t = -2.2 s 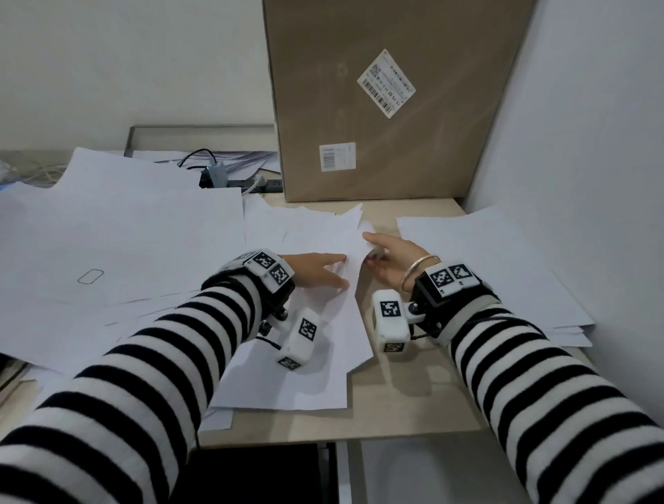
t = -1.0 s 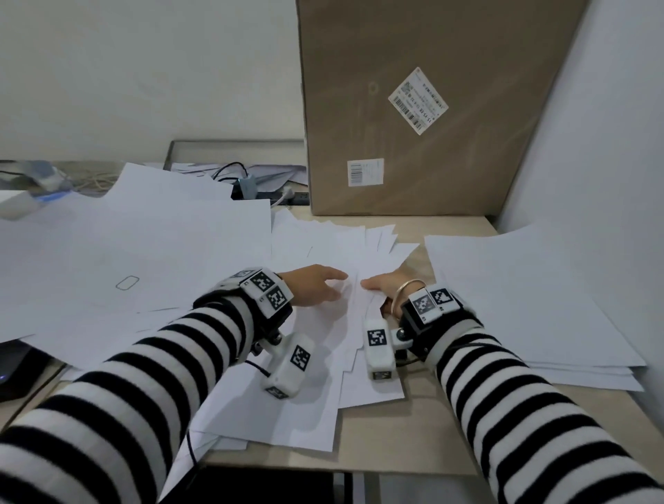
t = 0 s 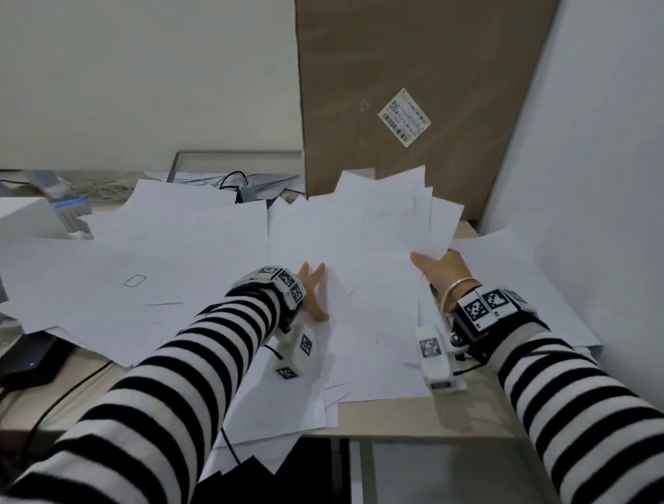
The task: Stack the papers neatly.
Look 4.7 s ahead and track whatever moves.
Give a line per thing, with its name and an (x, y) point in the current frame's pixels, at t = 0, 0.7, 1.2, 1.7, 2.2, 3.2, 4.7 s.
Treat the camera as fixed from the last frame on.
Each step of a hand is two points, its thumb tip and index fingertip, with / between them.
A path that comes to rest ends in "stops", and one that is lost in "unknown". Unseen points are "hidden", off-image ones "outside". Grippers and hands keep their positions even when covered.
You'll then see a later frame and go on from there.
bunch of white paper sheets: (373, 260) (385, 243) (403, 252) (412, 237) (420, 317) (461, 270) (498, 214)
left hand: (329, 320)/(322, 261) (325, 309)/(332, 274) (394, 306)/(393, 278) (346, 332)/(349, 298) (369, 367)/(360, 308) (314, 353)/(309, 320) (372, 289)/(374, 323)
right hand: (412, 253)/(413, 256) (430, 271)/(434, 265) (428, 278)/(429, 271) (469, 256)/(464, 251) (456, 331)/(453, 321) (503, 316)/(506, 314) (512, 257)/(502, 265)

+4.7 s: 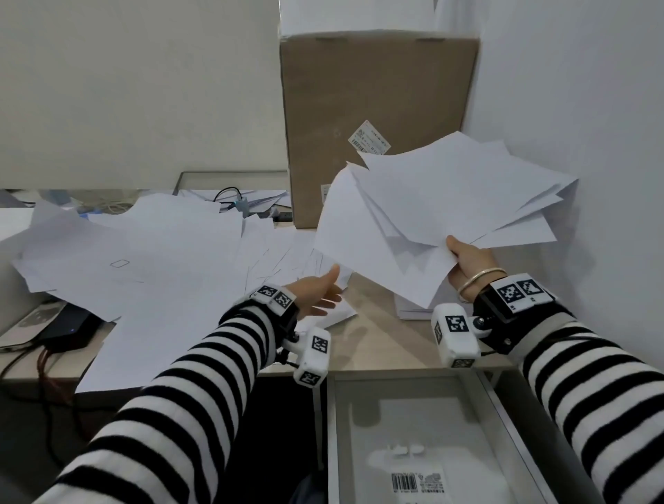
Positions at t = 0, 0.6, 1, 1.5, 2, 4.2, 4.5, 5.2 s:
bunch of white paper sheets: (431, 208) (388, 262) (376, 289) (411, 248) (380, 270) (417, 230) (369, 282) (377, 297)
left hand: (339, 264)/(343, 294) (319, 275)/(330, 281) (298, 305)/(292, 315) (259, 291)/(254, 298) (257, 292)/(269, 287) (251, 281)/(248, 279) (301, 247)/(292, 273) (265, 266)/(264, 266)
right hand: (441, 238)/(438, 246) (406, 278)/(405, 275) (418, 317)/(414, 312) (440, 290)/(440, 285) (427, 297)/(421, 292) (444, 273)/(450, 274) (413, 304)/(418, 297) (420, 306)/(436, 304)

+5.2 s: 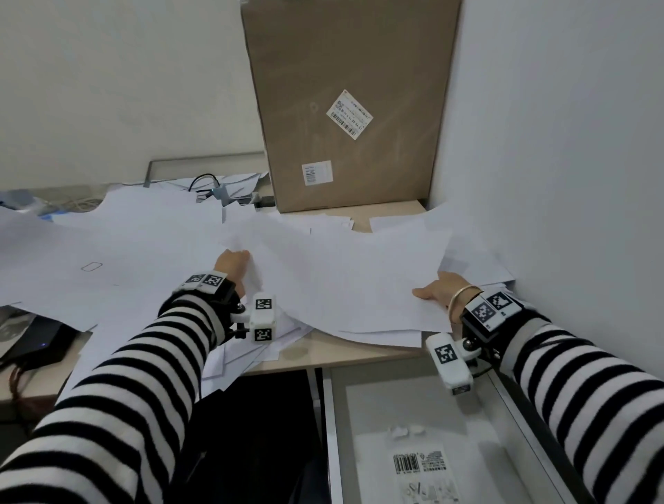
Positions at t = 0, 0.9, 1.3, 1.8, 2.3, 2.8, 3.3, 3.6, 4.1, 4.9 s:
bunch of white paper sheets: (368, 281) (371, 281) (396, 246) (384, 237) (354, 294) (344, 286) (347, 299) (334, 278) (342, 193) (348, 202)
left hand: (247, 257)/(248, 258) (270, 276)/(256, 287) (233, 282)/(225, 278) (250, 272)/(254, 280) (283, 275)/(275, 270) (264, 258)/(266, 255) (297, 262)/(290, 273) (293, 270)/(288, 258) (300, 199)/(297, 193) (312, 201)/(308, 205)
right hand: (412, 286)/(429, 282) (426, 287)/(436, 279) (445, 273)/(451, 268) (434, 266)/(434, 262) (393, 295)/(395, 293) (411, 299)/(415, 290) (398, 293)/(402, 277) (388, 282)/(400, 261) (386, 202)/(384, 191) (382, 212)/(385, 204)

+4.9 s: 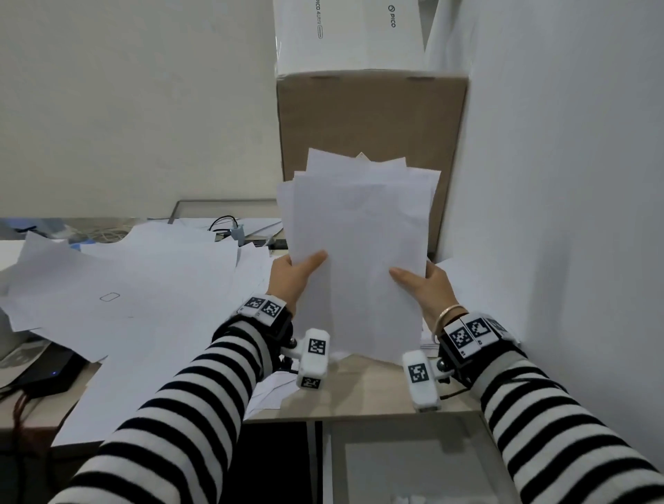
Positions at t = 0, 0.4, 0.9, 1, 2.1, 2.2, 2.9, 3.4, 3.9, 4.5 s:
bunch of white paper sheets: (359, 255) (367, 263) (371, 253) (370, 268) (443, 306) (437, 298) stops
bunch of white paper sheets: hidden hidden hidden hidden (304, 305) (304, 305) (304, 305) (310, 298) (286, 310) (280, 322)
left hand: (325, 253)/(321, 256) (348, 279)/(339, 280) (353, 296)/(343, 291) (354, 309)/(343, 303) (392, 315)/(373, 306) (372, 312)/(362, 303) (318, 305)/(316, 297) (312, 303)/(299, 305) (230, 306)/(205, 307) (238, 305)/(222, 300)
right hand: (390, 268)/(394, 261) (390, 289)/(394, 285) (393, 305)/(398, 300) (388, 324)/(392, 316) (485, 334)/(497, 318) (464, 329)/(463, 317) (353, 295)/(360, 292) (333, 296)/(349, 287) (328, 309)/(338, 300) (333, 320)/(343, 309)

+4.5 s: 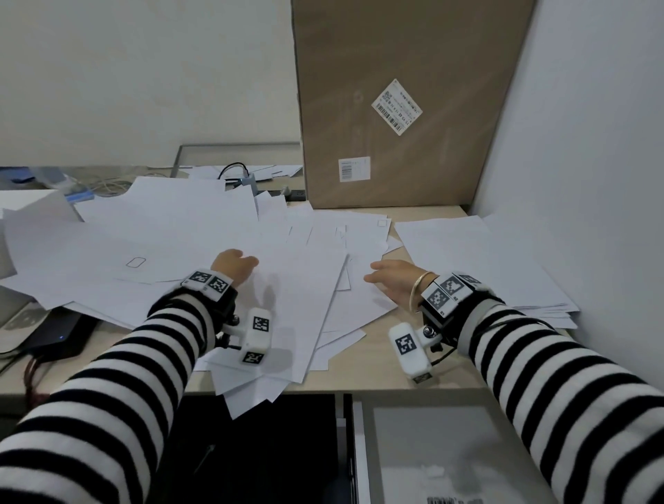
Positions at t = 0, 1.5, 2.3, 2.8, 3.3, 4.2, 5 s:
bunch of white paper sheets: (306, 286) (333, 271) (375, 236) (430, 222) (470, 250) outside (450, 265)
left hand: (256, 264)/(238, 258) (289, 286)/(276, 269) (254, 295)/(249, 298) (270, 286)/(259, 301) (319, 288)/(309, 330) (414, 228)/(407, 211) (255, 290)/(257, 292)
right hand: (363, 281)/(372, 269) (369, 297)/(377, 284) (419, 266)/(421, 252) (479, 257)/(480, 244) (507, 274)/(516, 267) (619, 259)/(615, 248) (489, 299)/(486, 291)

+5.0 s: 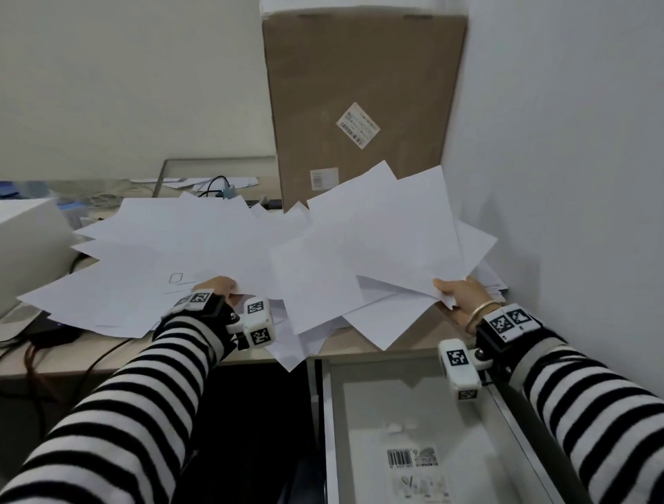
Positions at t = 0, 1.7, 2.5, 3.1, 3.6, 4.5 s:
bunch of white paper sheets: (389, 244) (404, 226) (356, 267) (365, 272) (416, 241) (385, 240)
few loose white sheets: (249, 265) (251, 273) (259, 273) (256, 282) (271, 263) (227, 275)
left hand: (235, 282)/(237, 284) (228, 293)/(223, 298) (249, 280)/(256, 282) (239, 273)/(245, 283) (220, 291)/(223, 290) (217, 276)/(225, 283)
right hand: (433, 280)/(433, 275) (432, 260)/(437, 261) (396, 284)/(397, 283) (415, 283)/(410, 279) (432, 271)/(438, 273) (433, 277)/(439, 276)

